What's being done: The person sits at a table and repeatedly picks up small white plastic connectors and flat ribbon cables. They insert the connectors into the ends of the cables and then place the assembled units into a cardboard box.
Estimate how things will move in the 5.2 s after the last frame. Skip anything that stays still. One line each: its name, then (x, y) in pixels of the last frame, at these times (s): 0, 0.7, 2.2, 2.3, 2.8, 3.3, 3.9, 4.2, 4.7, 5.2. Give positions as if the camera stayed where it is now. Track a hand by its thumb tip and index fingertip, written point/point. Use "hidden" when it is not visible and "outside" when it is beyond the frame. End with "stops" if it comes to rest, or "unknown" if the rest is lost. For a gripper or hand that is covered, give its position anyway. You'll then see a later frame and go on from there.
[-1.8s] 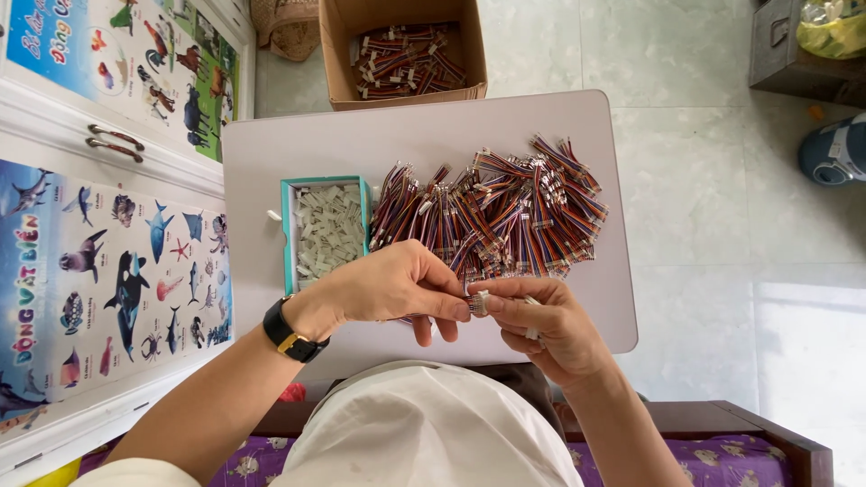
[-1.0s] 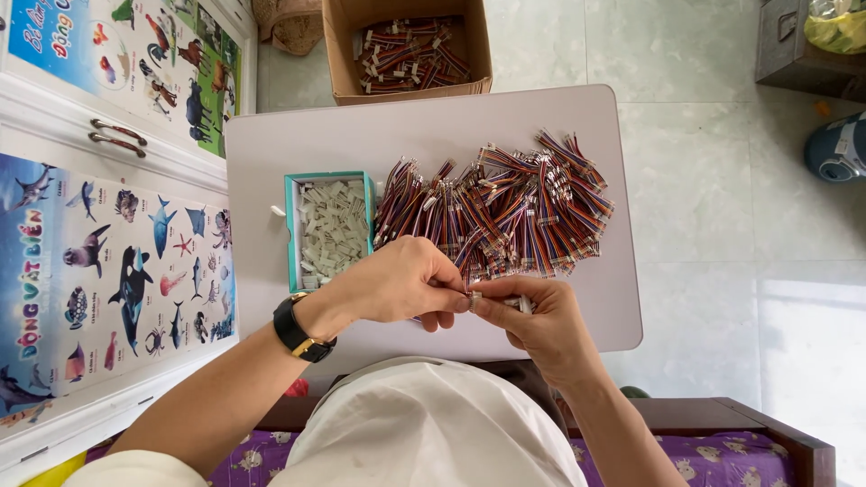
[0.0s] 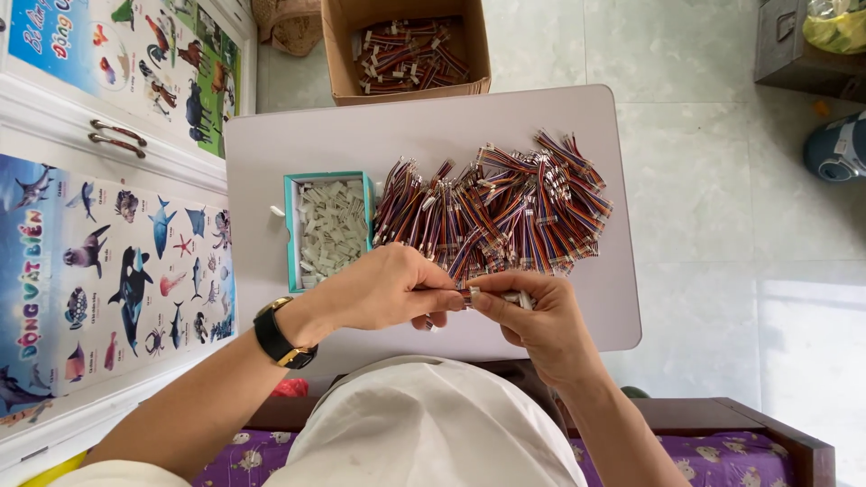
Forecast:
multicolored ribbon cable: (455, 295) (407, 298) (400, 300) stops
multicolored ribbon cable: hidden hidden (479, 241) (477, 251) (478, 244) (472, 304) (457, 296) (451, 293) (447, 309) (424, 311)
small white plastic connector: (474, 295) (434, 298) (420, 289) stops
left hand: (455, 302)/(445, 326) (420, 302)/(412, 316) (490, 236)/(494, 238) (468, 213)/(473, 210) (486, 259)/(496, 256) (496, 289)/(507, 294) (485, 273)/(496, 277) (471, 274)/(481, 281) (475, 295)/(482, 305) (470, 304)/(470, 311)
right hand: (475, 299)/(476, 287) (523, 269)/(506, 275) (485, 273)/(475, 282) (489, 280)/(483, 290) (480, 288)/(471, 286) (505, 259)/(494, 253) (503, 254)/(488, 259) (525, 268)/(503, 255) (494, 280)/(470, 264) (513, 279)/(493, 274)

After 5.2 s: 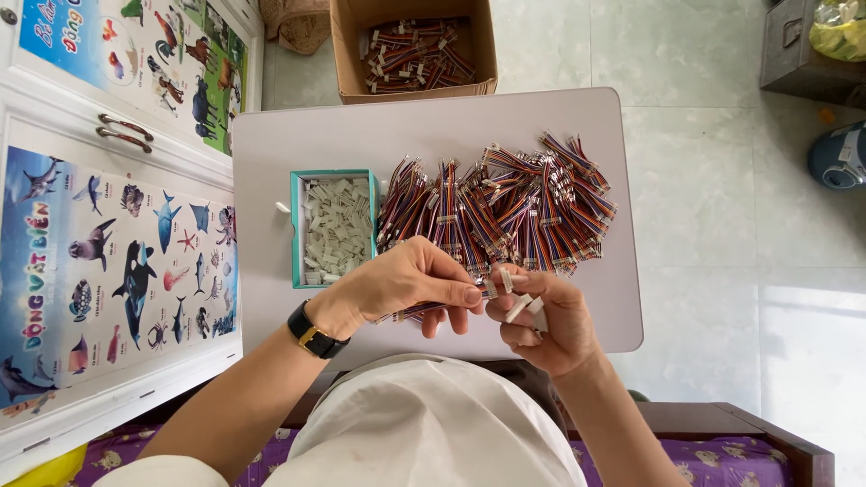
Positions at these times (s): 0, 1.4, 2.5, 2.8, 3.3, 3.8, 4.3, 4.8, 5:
multicolored ribbon cable: (430, 306) (421, 302) (447, 282) (446, 280) (418, 298) (412, 321) stops
multicolored ribbon cable: hidden hidden hidden hidden hidden (455, 207) (453, 244) (458, 234) (447, 257)
handful of white plastic connectors: (525, 307) (547, 284) (533, 286) (531, 290) (521, 301) hidden hidden hidden hidden
small white plastic connector: (490, 287) (483, 288) (479, 282) (478, 286) (441, 291) (437, 304) stops
left hand: (476, 300)/(476, 307) (467, 307)/(476, 304) (465, 290)/(458, 315) (462, 289)/(443, 312) (439, 292)/(419, 300) (422, 185)/(431, 182) (410, 187)/(462, 217) (467, 264)/(481, 255) (453, 236)/(468, 228)
right hand: (518, 277)/(498, 271) (497, 290)/(486, 276) (483, 287)/(481, 275) (477, 289)/(480, 278) (513, 260)/(494, 281) (488, 248)/(468, 249) (467, 258)/(462, 272) (465, 279)/(463, 287) (456, 296)/(452, 303)

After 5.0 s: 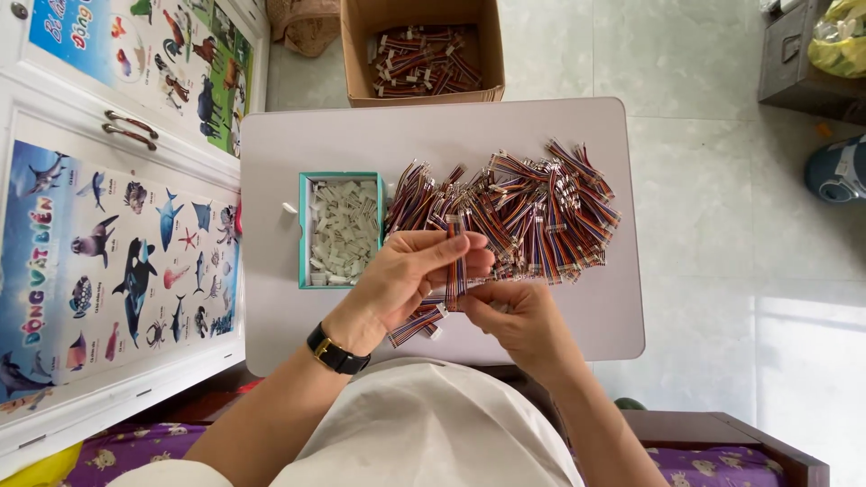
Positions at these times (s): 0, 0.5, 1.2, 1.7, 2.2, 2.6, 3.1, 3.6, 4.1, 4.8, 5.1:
multicolored ribbon cable: (456, 264) (457, 307) (434, 303) (450, 314) (444, 318) (428, 321) (426, 313) (424, 310) (430, 309) (446, 289) (444, 284)
handful of white plastic connectors: hidden hidden (524, 298) (500, 313) (513, 326) (529, 329) (537, 331) hidden hidden hidden hidden
left hand: (463, 243)/(479, 235) (484, 291)/(492, 295) (469, 274)/(480, 277) (480, 303)/(485, 311) (475, 308)/(477, 318) (470, 317)/(467, 327) (469, 313)/(468, 323) (467, 313)/(466, 322) (472, 313)/(475, 314) (470, 298)/(473, 316) (468, 300)/(467, 316)
right hand: (464, 302)/(459, 309) (491, 252)/(481, 251) (520, 269)/(484, 239) (497, 261)/(478, 269) (495, 283)/(484, 283) (502, 299)/(485, 290) (498, 302)/(485, 286) (497, 308)/(487, 290) (499, 300)/(490, 283) (487, 293)/(487, 279) (480, 289)/(478, 277)

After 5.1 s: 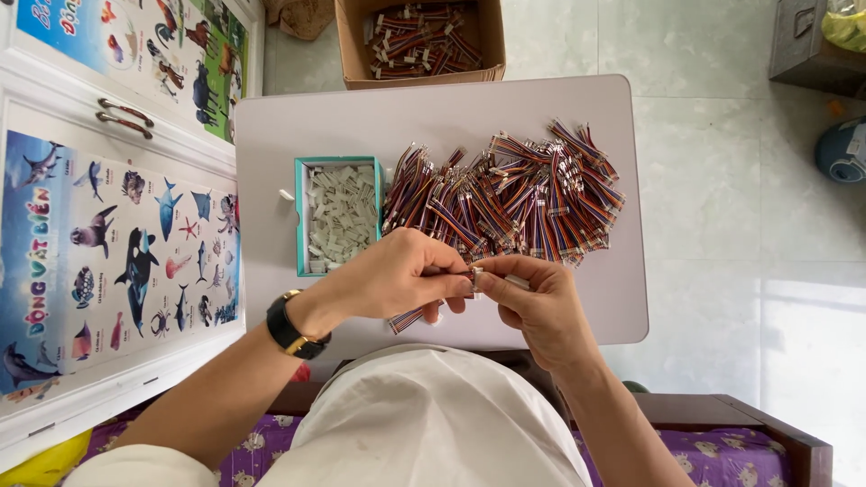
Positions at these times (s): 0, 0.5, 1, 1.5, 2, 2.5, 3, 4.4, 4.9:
multicolored ribbon cable: (441, 275) (443, 283) (431, 292) (419, 283) hidden hidden hidden hidden hidden
multicolored ribbon cable: hidden hidden (455, 229) (451, 229) (467, 231) (468, 232) (455, 258) (434, 293) (440, 302)
handful of white plastic connectors: hidden hidden hidden hidden hidden hidden hidden (526, 279) (508, 284)
small white plastic connector: (475, 280) (473, 286) (460, 291) (442, 278) hidden hidden hidden hidden hidden
left hand: (466, 291)/(465, 307) (456, 294)/(446, 318) (445, 299)/(439, 310) (436, 281)/(435, 283) (471, 256)/(486, 257) (464, 268)/(485, 256) (458, 234)/(474, 234) (469, 253)/(479, 263) (472, 288)/(479, 297)
right hand: (478, 279)/(477, 267) (477, 287)/(476, 275) (485, 269)/(477, 289) (475, 254)/(479, 245) (474, 268)/(472, 272) (470, 274)/(467, 276) (469, 302)/(460, 295) (530, 241)/(483, 219) (510, 236)/(490, 255)

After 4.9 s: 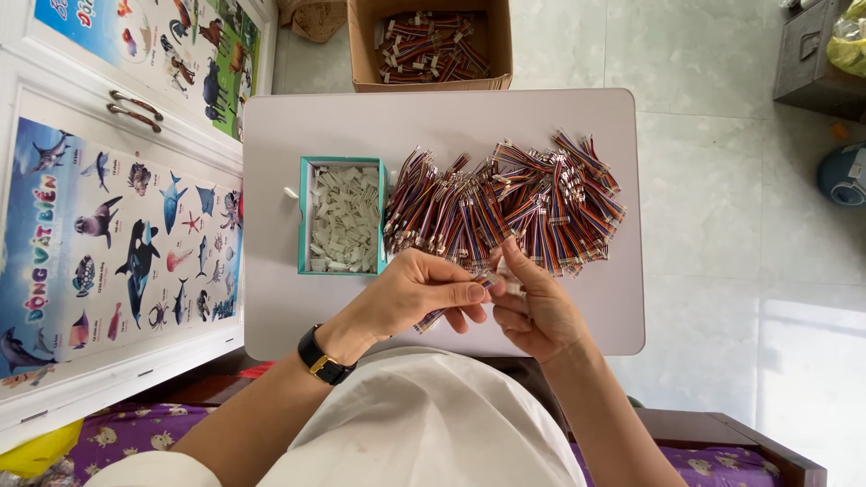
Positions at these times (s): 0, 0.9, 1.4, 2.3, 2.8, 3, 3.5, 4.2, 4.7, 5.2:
multicolored ribbon cable: (449, 303) (433, 306) (433, 302) (436, 300) (449, 282) (448, 282) (442, 283) (449, 296) (449, 296) hidden
multicolored ribbon cable: hidden hidden hidden hidden hidden hidden hidden (508, 221) (496, 239) (490, 288)
handful of white plastic connectors: (514, 288) (536, 315) (546, 319) (529, 290) (524, 291) (516, 288) (533, 293) (557, 300) (549, 297) (541, 295)
small white plastic connector: (492, 280) (490, 290) (493, 293) (486, 292) (482, 290) (477, 289) (470, 284) (471, 297) (471, 297) hidden
left hand: (480, 290)/(487, 299) (474, 304)/(474, 311) (475, 304)/(477, 311) (476, 302)/(478, 305) (464, 288)/(456, 312) (463, 289)/(456, 310) (458, 292)/(449, 308) (472, 253)/(482, 256) (510, 246)/(520, 244) (511, 279)/(522, 285)
right hand: (518, 241)/(497, 258) (507, 287)/(485, 271) (510, 294)/(493, 276) (494, 298)/(493, 281) (487, 293)/(486, 278) (478, 291)/(479, 280) (471, 290)/(472, 279) (536, 248)/(530, 255) (496, 282)/(484, 283) (514, 245)/(504, 244)

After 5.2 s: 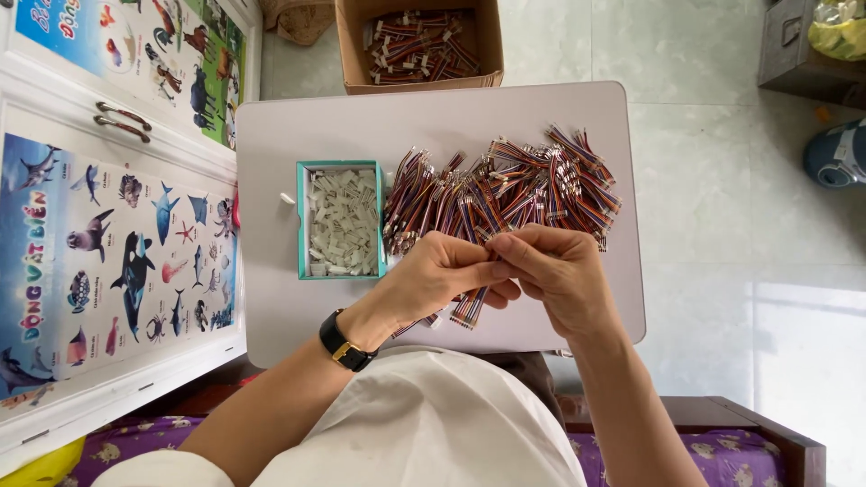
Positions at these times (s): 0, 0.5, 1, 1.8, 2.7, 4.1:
multicolored ribbon cable: (480, 284) (446, 294) (445, 302) (465, 281) (489, 267) (513, 249)
handful of white plastic connectors: (533, 289) (526, 287) (538, 315) hidden (599, 312) hidden
small white plastic connector: hidden (508, 258) (500, 271) (512, 265) (546, 264) (546, 255)
left hand: (501, 274)/(512, 279) (482, 262)/(493, 267) (492, 284)/(499, 291) (517, 279)/(517, 293) (539, 271)/(540, 280) (535, 259)/(529, 287)
right hand: (503, 240)/(494, 239) (519, 253)/(500, 236) (506, 271)/(497, 258) (526, 277)/(507, 254) (561, 271)/(545, 252) (539, 262)/(541, 249)

